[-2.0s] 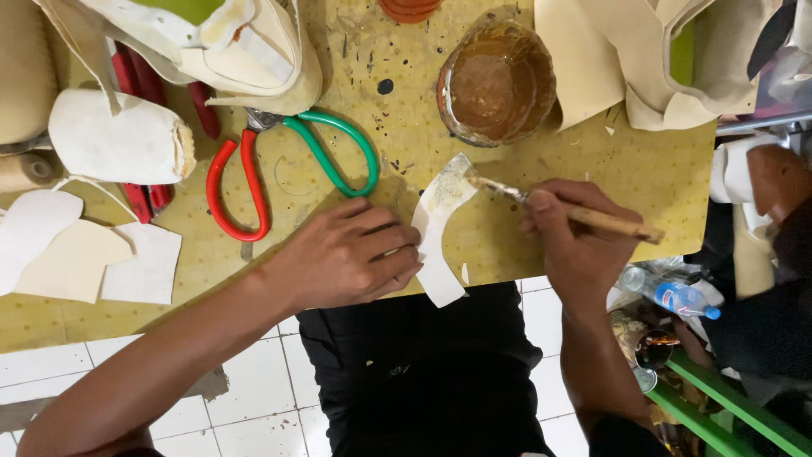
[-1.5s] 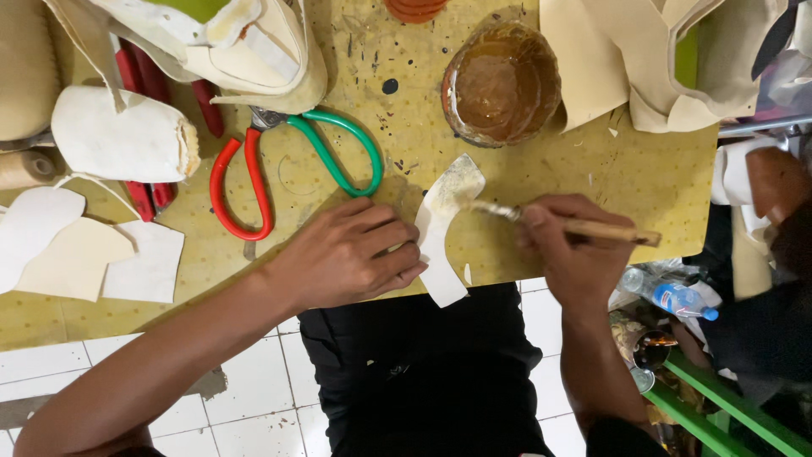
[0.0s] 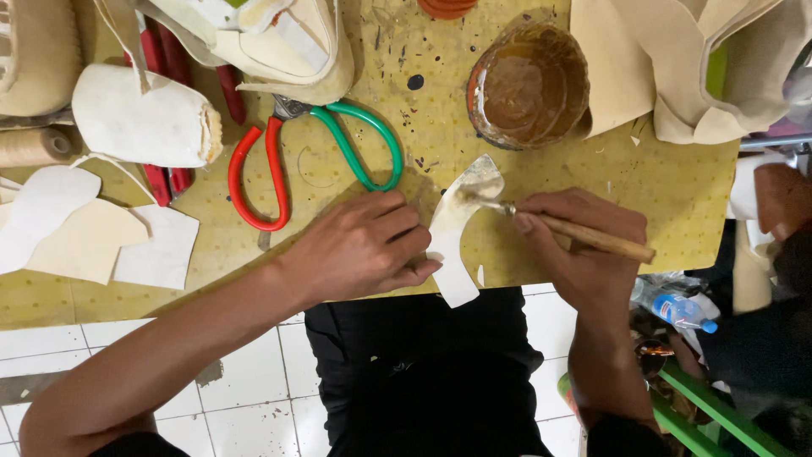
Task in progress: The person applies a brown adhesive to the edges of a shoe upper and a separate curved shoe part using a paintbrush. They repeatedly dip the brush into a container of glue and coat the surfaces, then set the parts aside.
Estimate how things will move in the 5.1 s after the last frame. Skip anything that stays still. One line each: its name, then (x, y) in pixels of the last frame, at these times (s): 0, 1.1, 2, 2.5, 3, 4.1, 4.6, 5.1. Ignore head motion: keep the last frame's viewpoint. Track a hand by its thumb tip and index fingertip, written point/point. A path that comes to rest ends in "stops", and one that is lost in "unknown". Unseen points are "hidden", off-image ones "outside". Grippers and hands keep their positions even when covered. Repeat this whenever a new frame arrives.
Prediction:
wooden-handled paintbrush: (556, 225) (541, 238) (645, 102) (668, 166) (534, 255) (586, 229) (616, 189) (589, 115)
left hand: (434, 262)/(410, 255) (435, 263)/(407, 253) (447, 304)/(426, 286) (443, 309)/(433, 294) (435, 299)/(436, 288) (441, 297)/(435, 284) (440, 300)/(428, 287) (436, 299)/(429, 293)
right hand: (509, 227)/(512, 224) (514, 233)/(511, 234) (599, 108)/(594, 105) (659, 153)/(662, 169) (507, 245)/(507, 245) (562, 214)/(561, 218) (577, 175)/(576, 178) (565, 98)/(565, 110)

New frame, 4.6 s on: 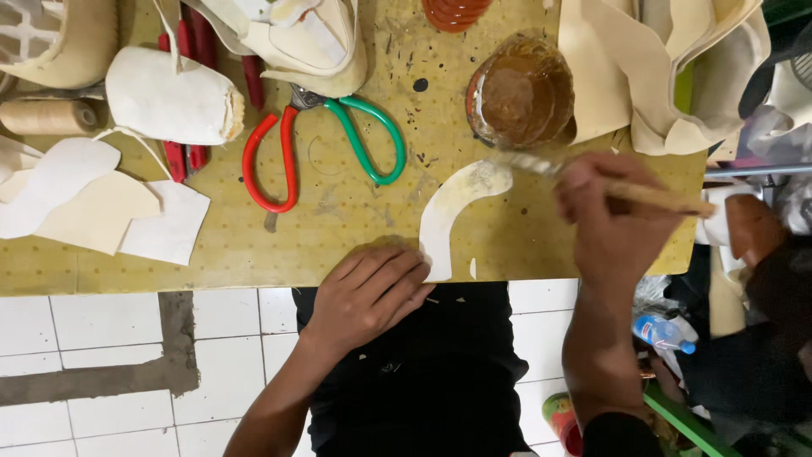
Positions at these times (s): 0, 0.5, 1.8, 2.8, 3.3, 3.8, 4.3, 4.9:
wooden-handled paintbrush: (600, 184) (576, 117) (526, 231) (523, 240) (540, 229) (635, 87) (661, 96) (513, 243)
left hand: (436, 286)/(426, 272) (433, 286)/(427, 278) (432, 283)/(422, 289) (431, 284)/(421, 288) (441, 284)/(416, 287) (447, 269)/(414, 273) (423, 283)/(411, 276) (411, 286)/(415, 281)
right hand: (566, 172)/(565, 175) (556, 101)/(556, 112) (486, 237)/(483, 233) (482, 252)/(475, 247) (511, 226)/(507, 221) (594, 93)/(588, 99) (655, 80)/(640, 93) (483, 239)/(481, 236)

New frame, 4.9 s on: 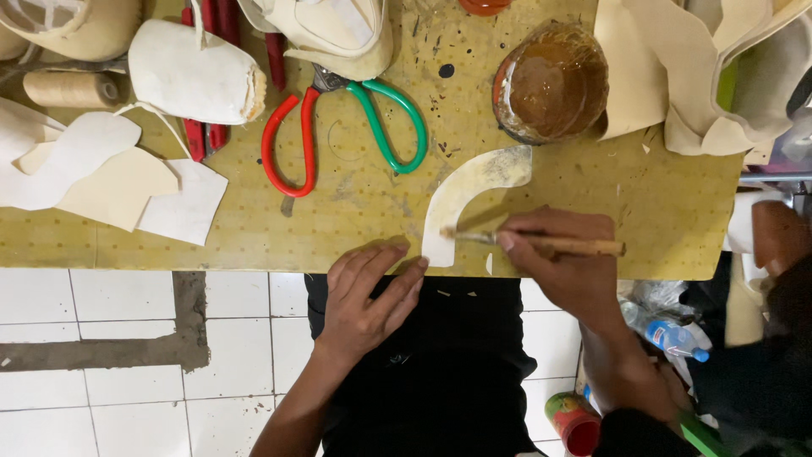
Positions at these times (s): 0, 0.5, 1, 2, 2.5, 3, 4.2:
wooden-handled paintbrush: (533, 241) (556, 230) (530, 253) (682, 72) (735, 89) (541, 215) (540, 220)
right hand: (502, 236)/(499, 233) (518, 233)/(517, 226) (499, 246)/(498, 240) (631, 84)/(629, 93) (725, 77)/(732, 91) (501, 220)/(506, 213) (505, 213)/(505, 210)

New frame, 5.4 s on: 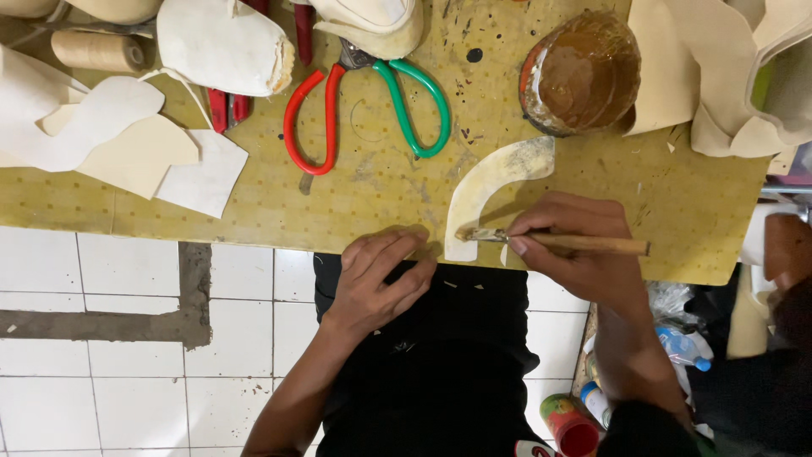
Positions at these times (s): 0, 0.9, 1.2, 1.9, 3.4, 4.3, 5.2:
wooden-handled paintbrush: (553, 241) (560, 244) (600, 240) (665, 58) (544, 266) (559, 237) (544, 272)
left hand: (437, 268)/(438, 268) (438, 268)/(442, 271) (440, 269)/(439, 271) (451, 259)/(436, 270) (439, 264)/(441, 265) stops
right hand: (505, 249)/(503, 243) (514, 255)/(509, 254) (552, 247)/(557, 241) (633, 86)/(625, 88) (506, 264)/(507, 256) (516, 244)/(515, 238) (498, 276)/(493, 275)

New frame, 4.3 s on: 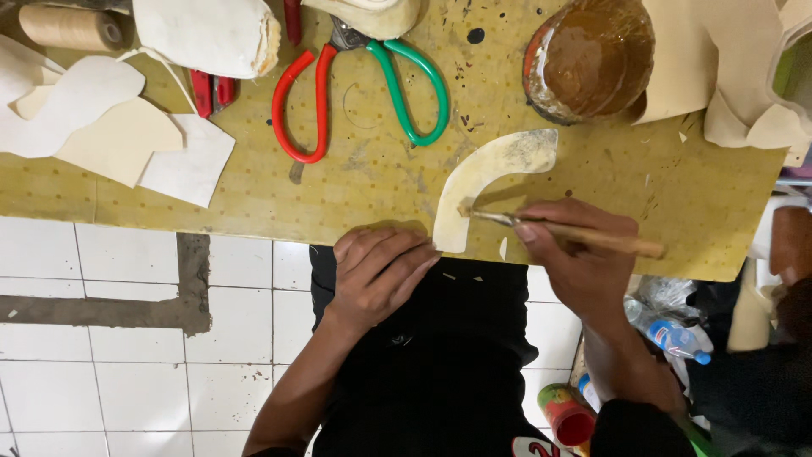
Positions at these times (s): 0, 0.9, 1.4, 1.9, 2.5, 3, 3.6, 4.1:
wooden-handled paintbrush: (561, 230) (545, 267) (599, 224) (617, 242) (562, 258) (560, 262) (546, 253) (553, 264)
left hand: (436, 256)/(436, 257) (433, 258)/(432, 258) (434, 264)/(433, 262) (380, 304)/(393, 317) (343, 268)/(333, 249) (351, 260)/(328, 250) (382, 244)/(378, 236) (391, 239)/(362, 197)
right hand: (516, 237)/(515, 230) (496, 270)/(491, 270) (548, 223)/(550, 216) (604, 251)/(611, 232) (549, 275)/(549, 258) (540, 279)/(547, 255) (512, 271)/(530, 244) (520, 288)/(536, 259)

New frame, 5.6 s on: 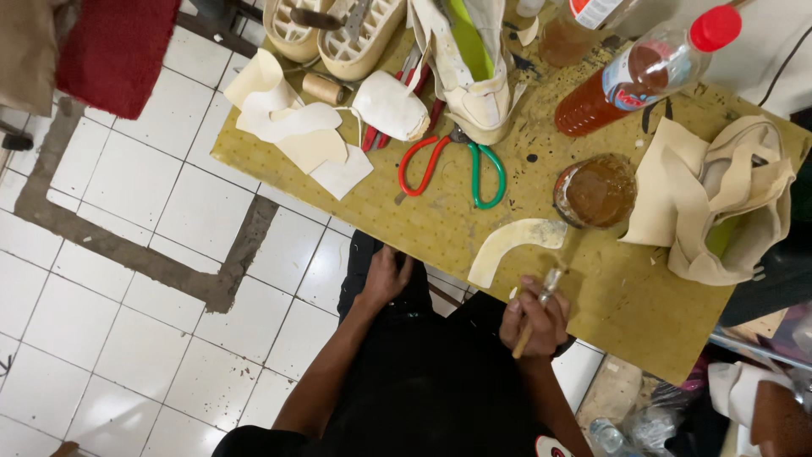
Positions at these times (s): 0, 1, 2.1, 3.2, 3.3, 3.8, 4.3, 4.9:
wooden-handled paintbrush: (538, 307) (556, 260) (660, 208) (690, 306) (697, 312) (699, 334) (714, 310) (744, 347)
cream shoe upper with green insole: (469, 57) (469, 57) (467, 194) (495, 258) (502, 260) (518, 263) (528, 280) (521, 244)
left hand: (415, 258)/(408, 249) (427, 253)/(415, 236) (392, 246)/(351, 185) (509, 328)/(443, 240) (517, 329)/(454, 245) (544, 340)/(488, 263) (498, 319)/(501, 301) (578, 321)/(550, 254)
right hand: (516, 305)/(522, 302) (509, 248)/(504, 242) (582, 252)/(642, 279) (614, 318)/(657, 354) (617, 321)/(653, 357) (598, 334)/(645, 377) (615, 320)/(681, 353) (550, 320)/(652, 368)

